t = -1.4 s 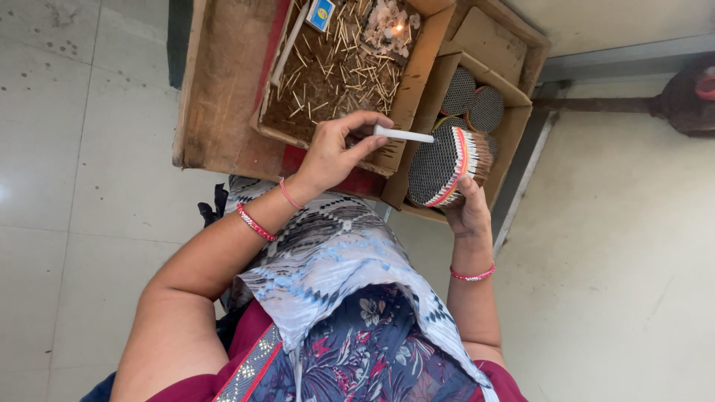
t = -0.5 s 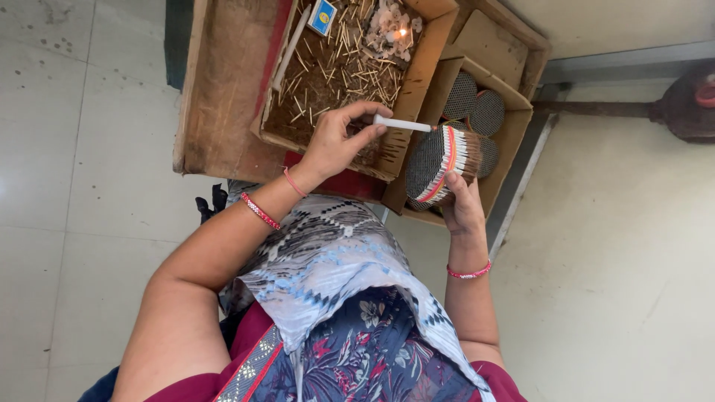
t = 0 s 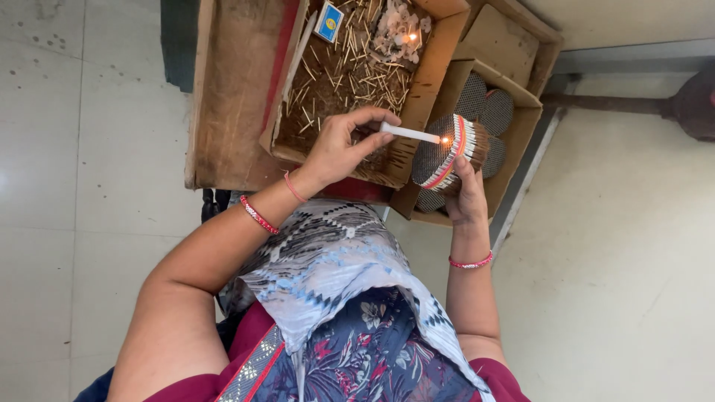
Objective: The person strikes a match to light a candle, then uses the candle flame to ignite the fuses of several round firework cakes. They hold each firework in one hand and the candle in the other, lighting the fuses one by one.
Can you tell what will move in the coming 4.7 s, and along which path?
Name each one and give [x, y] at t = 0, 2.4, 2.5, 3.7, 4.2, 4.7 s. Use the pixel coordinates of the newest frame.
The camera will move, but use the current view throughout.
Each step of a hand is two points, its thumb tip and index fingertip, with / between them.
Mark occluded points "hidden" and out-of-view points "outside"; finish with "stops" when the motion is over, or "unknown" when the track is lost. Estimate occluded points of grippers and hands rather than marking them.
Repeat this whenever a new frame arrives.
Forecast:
white candle: [410, 134] [437, 57] [461, 60] [526, 40] [543, 26] [598, 2]
round firework bundle with orange band: [449, 152] [413, 92] [424, 101] [484, 92] [501, 88] [557, 67]
right hand: [461, 158]/[455, 137] [438, 115]/[418, 89] [454, 115]/[431, 87] [518, 88]/[492, 52] [537, 86]/[511, 46] [580, 76]/[538, 26]

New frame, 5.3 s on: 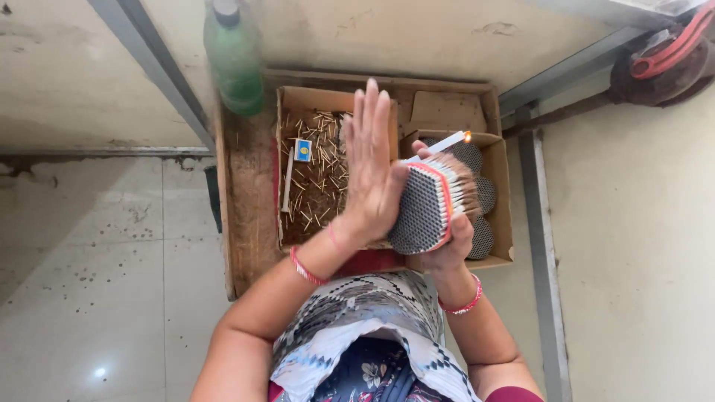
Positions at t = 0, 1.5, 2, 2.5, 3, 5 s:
white candle: [438, 146] [438, 158] [347, 171] hidden hidden hidden
round firework bundle with orange band: [433, 204] [435, 213] [474, 255] [592, 360] [545, 366] hidden
left hand: [414, 183]/[395, 113] [398, 165]/[410, 161] [339, 193]/[339, 181] unknown
right hand: [456, 217]/[425, 152] [463, 230]/[429, 162] [519, 269]/[461, 208] [591, 371]/[605, 332] [568, 382]/[547, 347] unknown

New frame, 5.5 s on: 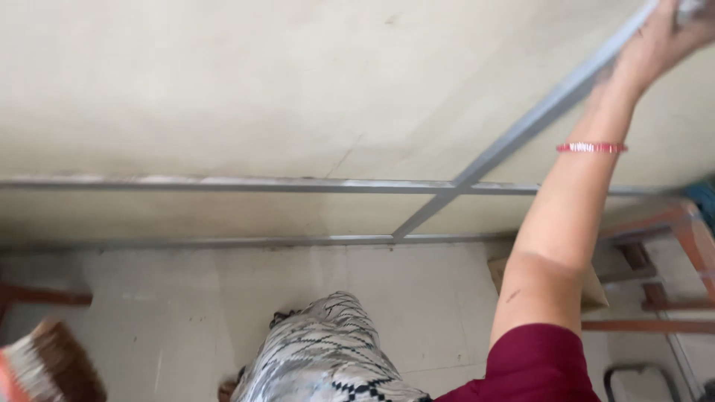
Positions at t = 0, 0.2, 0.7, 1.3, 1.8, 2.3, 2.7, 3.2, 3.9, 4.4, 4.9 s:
white candle: hidden outside [162, 242] [107, 234] [89, 184] [99, 170] [102, 164] [86, 167] [64, 224] [68, 230] [74, 230]
round firework bundle with orange band: hidden [125, 290] [253, 259] [283, 232] [240, 182] [228, 156] [217, 155] [202, 165] [187, 186] [180, 189] [176, 193]

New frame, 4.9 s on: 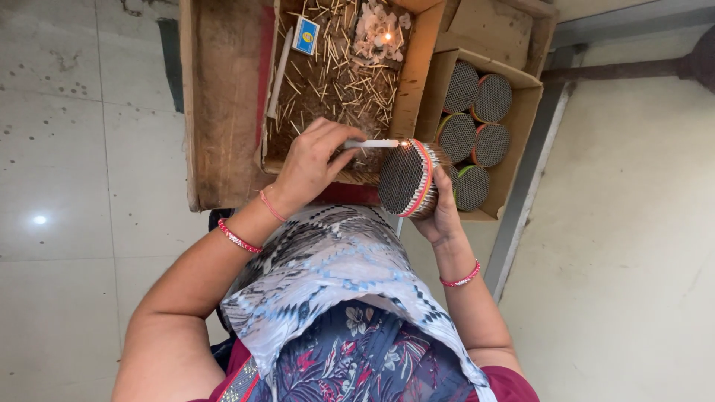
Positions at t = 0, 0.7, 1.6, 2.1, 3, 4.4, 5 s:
white candle: [371, 144] [371, 150] [374, 152] [370, 149] [367, 147] [375, 160] [366, 145]
round firework bundle with orange band: [413, 179] [416, 178] [416, 178] [417, 180] [420, 177] [427, 169] [426, 176]
left hand: [358, 154]/[361, 139] [357, 158]/[360, 146] [356, 159]/[358, 146] [354, 157]/[357, 144] [348, 155]/[351, 141] [358, 168]/[359, 155] [349, 155]/[348, 142]
right hand: [441, 168]/[412, 155] [443, 166]/[414, 153] [445, 167]/[417, 155] [445, 167]/[418, 154] [450, 164]/[420, 150] [455, 158]/[429, 146] [456, 165]/[428, 153]

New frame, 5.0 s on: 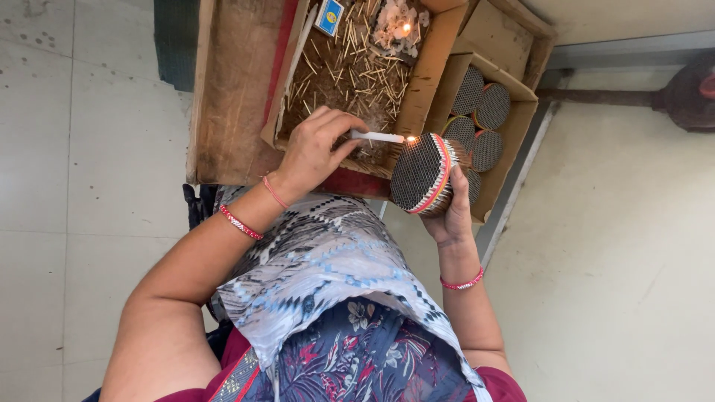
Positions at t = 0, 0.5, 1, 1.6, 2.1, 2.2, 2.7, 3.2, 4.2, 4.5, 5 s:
white candle: [378, 136] [388, 154] [390, 158] [376, 141] [390, 159] [388, 155] [391, 159] [401, 170] [387, 157] stops
round firework bundle with orange band: [428, 174] [435, 167] [437, 166] [434, 172] [440, 165] [440, 165] [442, 164] [444, 161] stops
left hand: [359, 144]/[361, 131] [367, 159]/[370, 145] [370, 163]/[374, 149] [359, 147]/[362, 134] [370, 164]/[374, 150] [369, 161]/[373, 148] [370, 164]/[374, 149] [381, 174]/[386, 161] [370, 163]/[374, 150] stops
right hand: [460, 167]/[431, 152] [466, 161]/[439, 145] [468, 159]/[441, 143] [469, 166]/[439, 150] [474, 159]/[447, 142] [475, 159]/[447, 142] [478, 158]/[450, 139] [480, 152]/[451, 133] [488, 159]/[456, 141] stops

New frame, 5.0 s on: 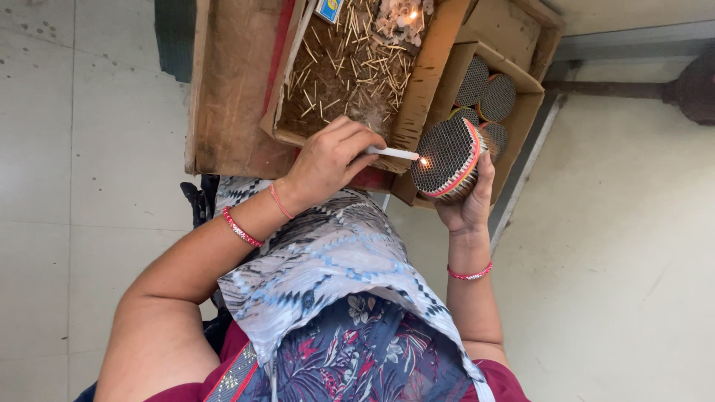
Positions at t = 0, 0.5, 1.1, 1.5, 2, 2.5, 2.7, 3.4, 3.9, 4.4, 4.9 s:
white candle: [392, 152] [387, 143] [397, 166] [393, 167] [390, 151] [407, 162] [407, 166] [400, 155] [408, 152] [389, 133] [393, 144]
round firework bundle with orange band: [449, 157] [449, 162] [460, 150] [458, 152] [451, 157] [445, 159] [447, 159] [446, 162] [438, 167] [434, 173] [442, 169]
left hand: [373, 159]/[378, 144] [369, 149]/[373, 137] [377, 172]/[382, 159] [375, 173]/[380, 160] [372, 158]/[376, 144] [385, 168]/[392, 154] [384, 171]/[392, 156] [379, 160]/[385, 146] [385, 157]/[391, 143] [369, 142]/[374, 129] [372, 152]/[378, 138]
right hand: [491, 153]/[459, 137] [492, 157]/[459, 137] [502, 147]/[468, 128] [502, 150]/[468, 132] [494, 153]/[461, 134] [484, 151]/[455, 130] [483, 152]/[456, 129] [485, 157]/[456, 135] [476, 163]/[445, 145] [472, 170]/[440, 152] [480, 167]/[451, 147]

